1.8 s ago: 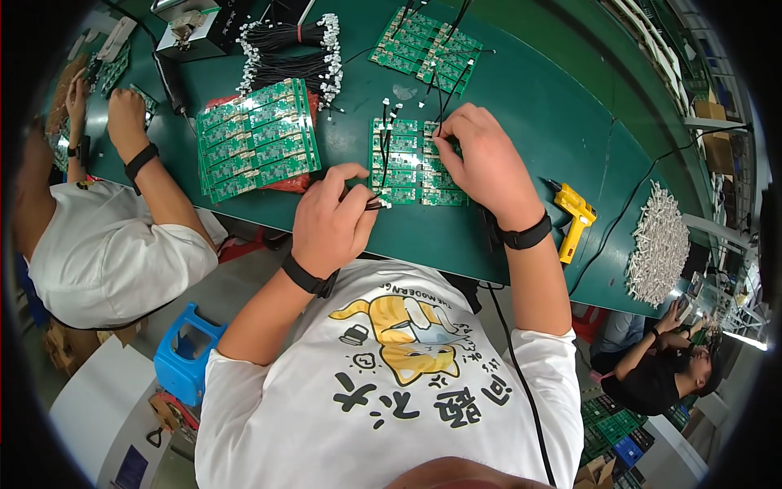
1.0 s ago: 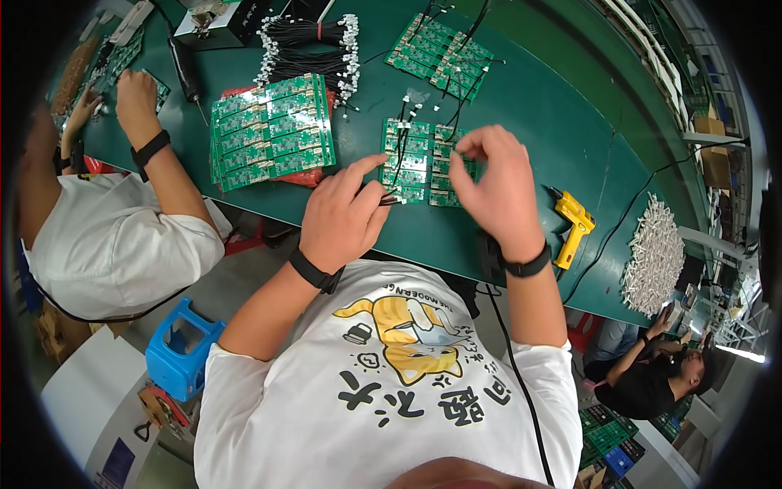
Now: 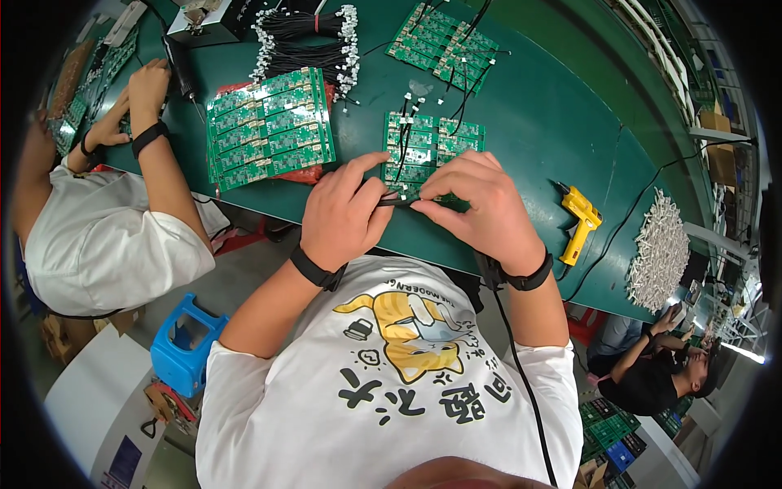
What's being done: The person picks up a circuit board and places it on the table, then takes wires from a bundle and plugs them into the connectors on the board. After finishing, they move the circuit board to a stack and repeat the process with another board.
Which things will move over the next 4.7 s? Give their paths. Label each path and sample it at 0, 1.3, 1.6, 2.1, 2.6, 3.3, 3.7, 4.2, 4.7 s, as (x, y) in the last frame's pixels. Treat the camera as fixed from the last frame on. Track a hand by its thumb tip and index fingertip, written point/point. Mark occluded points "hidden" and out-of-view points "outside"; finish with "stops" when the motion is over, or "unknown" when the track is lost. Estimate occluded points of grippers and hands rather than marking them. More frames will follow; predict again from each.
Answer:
black wire with white plug: (406, 202) (430, 199) (475, 124) (477, 128) (475, 121) (467, 117) stops
black wire with white plug: hidden hidden hidden hidden hidden hidden (413, 196) (476, 196) (475, 169)
right hand: (421, 209)/(430, 199) (479, 162)/(477, 156) (458, 158)/(459, 152) (460, 157)/(458, 148) (457, 157)/(459, 148) (459, 160)/(468, 152) (436, 208)/(433, 195) (469, 173)/(470, 166) (458, 174)/(459, 167)

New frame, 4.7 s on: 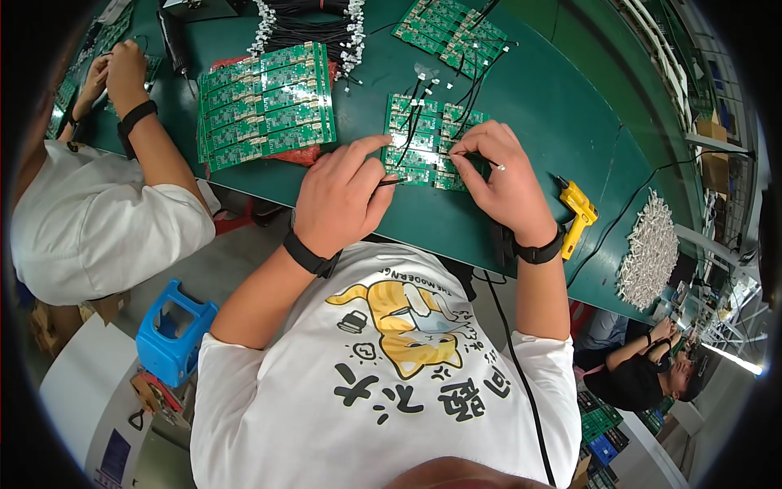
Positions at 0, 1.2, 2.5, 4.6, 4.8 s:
black wire with white plug: (477, 155) (463, 142) hidden hidden hidden
black wire with white plug: hidden hidden (403, 188) (467, 161) (465, 159)
right hand: (458, 159)/(460, 153) (460, 162)/(461, 153) (411, 197)/(410, 179) (453, 181)/(457, 173) (454, 179)/(460, 175)

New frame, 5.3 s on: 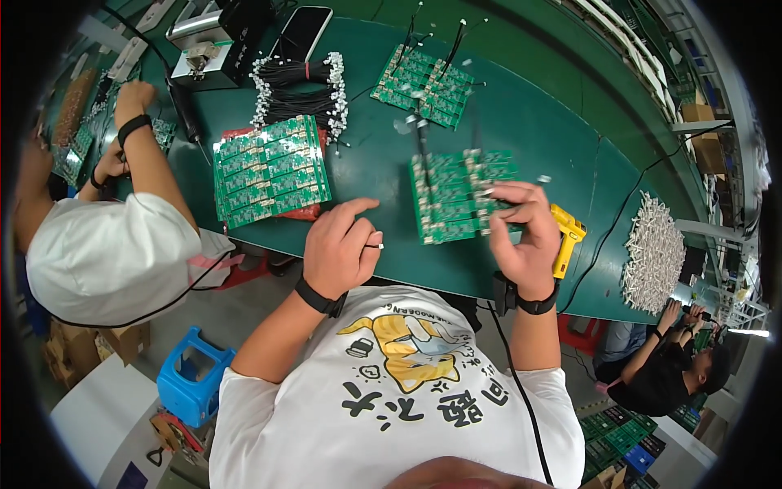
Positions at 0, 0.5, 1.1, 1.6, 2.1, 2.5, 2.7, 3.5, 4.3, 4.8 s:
green circuit board panel: (466, 196) (449, 73) (498, 120) (434, 84) (426, 83) stops
green circuit board panel: (272, 169) (272, 169) (272, 169) (272, 169) (272, 169) (271, 169) (272, 167) (427, 236) (440, 227) (446, 228)
bunch of black wires with white plugs: (371, 246) (369, 245) (374, 247) (376, 240) (291, 228) hidden hidden hidden hidden hidden
left hand: (374, 237)/(363, 237) (373, 234)/(364, 237) (374, 239)/(365, 242) (376, 234)/(368, 235) (305, 216)/(286, 220) (250, 197)/(214, 185) (250, 200)/(214, 181) (366, 221)/(368, 198) (313, 110)/(306, 101) (292, 96)/(288, 87)
right hand: (492, 216)/(503, 217) (486, 101)/(493, 105) (513, 167)/(518, 169) (445, 115)/(452, 112) (460, 132)/(465, 118) (341, 214)/(330, 186) (332, 220)/(323, 183) (450, 219)/(442, 209) (463, 240)/(452, 237) (462, 238)/(450, 235)

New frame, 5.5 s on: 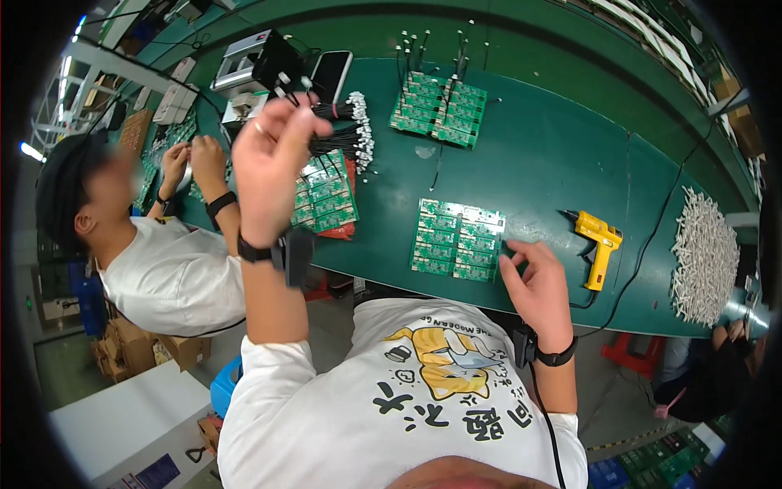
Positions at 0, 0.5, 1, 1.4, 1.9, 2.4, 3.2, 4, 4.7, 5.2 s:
bunch of black wires with white plugs: (293, 95) (437, 238) (387, 232) (380, 224) (422, 255) (429, 255) (440, 255) (447, 245) (445, 245) (430, 252)
black wire with white plug: hidden (454, 236) (466, 257) (447, 219) (422, 174) (456, 193) (462, 168) (461, 164) (452, 169) (452, 169)
left hand: (309, 119)/(313, 110) (435, 249)/(441, 245) (394, 235)/(395, 226) (383, 236)/(381, 233) (418, 252)/(403, 254) unknown
right hand: (505, 260)/(507, 250) (454, 254)/(453, 238) (462, 264)/(466, 262) (490, 245)/(486, 238) (465, 208)/(466, 202) (460, 201)/(462, 193) (460, 200)/(464, 194) (463, 199)/(467, 195) (451, 253)/(447, 241) (482, 234)/(477, 227)

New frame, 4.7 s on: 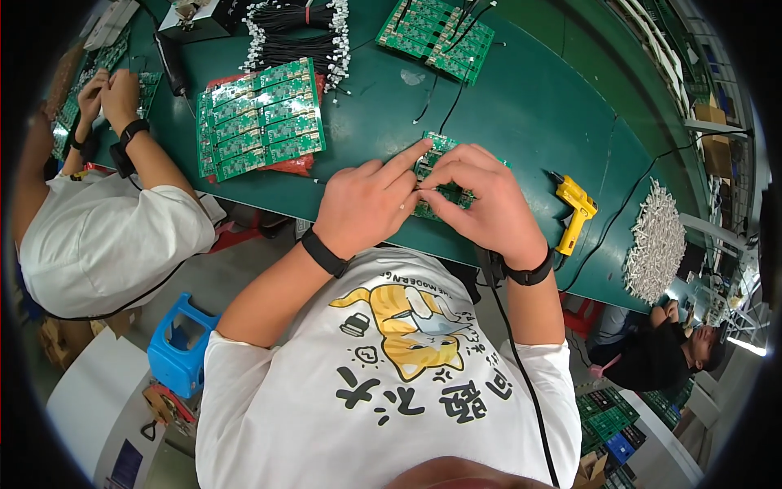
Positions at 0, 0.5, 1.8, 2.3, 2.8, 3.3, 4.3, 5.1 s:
black wire with white plug: hidden (436, 182) (438, 174) (443, 148) stops
black wire with white plug: hidden hidden hidden hidden hidden (425, 185) (469, 182) (461, 184)
left hand: (409, 195)/(397, 191) (411, 195)/(386, 201) (411, 195)/(393, 197) (411, 196)/(396, 198) (411, 196)/(397, 197) (408, 199)/(394, 200) (419, 206)/(414, 184) (420, 207)/(415, 188)
right hand: (430, 200)/(429, 187) (464, 183)/(462, 175) (445, 165)/(444, 151) (443, 158)/(449, 150) (450, 168)/(456, 160) (439, 199)/(435, 192) (443, 181)/(443, 170) (444, 182)/(445, 175)

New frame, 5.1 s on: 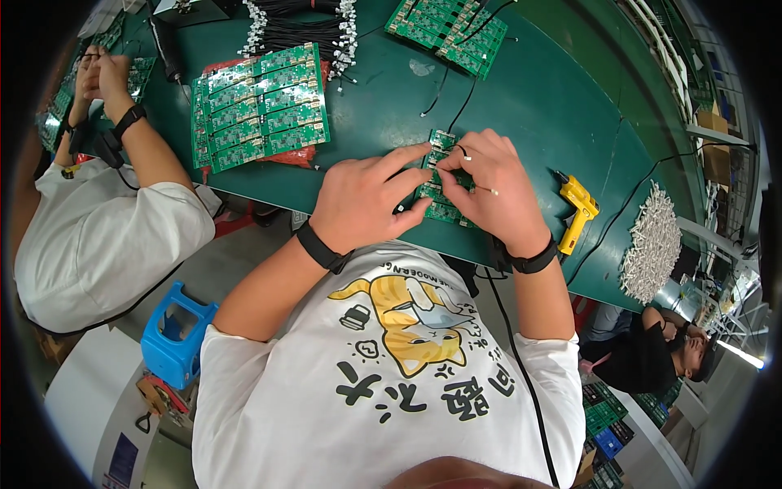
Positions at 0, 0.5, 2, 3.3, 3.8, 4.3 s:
black wire with white plug: (467, 180) (464, 156) stops
black wire with white plug: (404, 204) (404, 203) (475, 217) (439, 220) (435, 204) (429, 201)
left hand: (423, 200)/(419, 181) (420, 200)/(418, 181) (411, 176)/(408, 168) unknown
right hand: (448, 176)/(450, 170) (448, 178)/(452, 173) (461, 202)/(469, 198) (439, 194)/(442, 187) stops

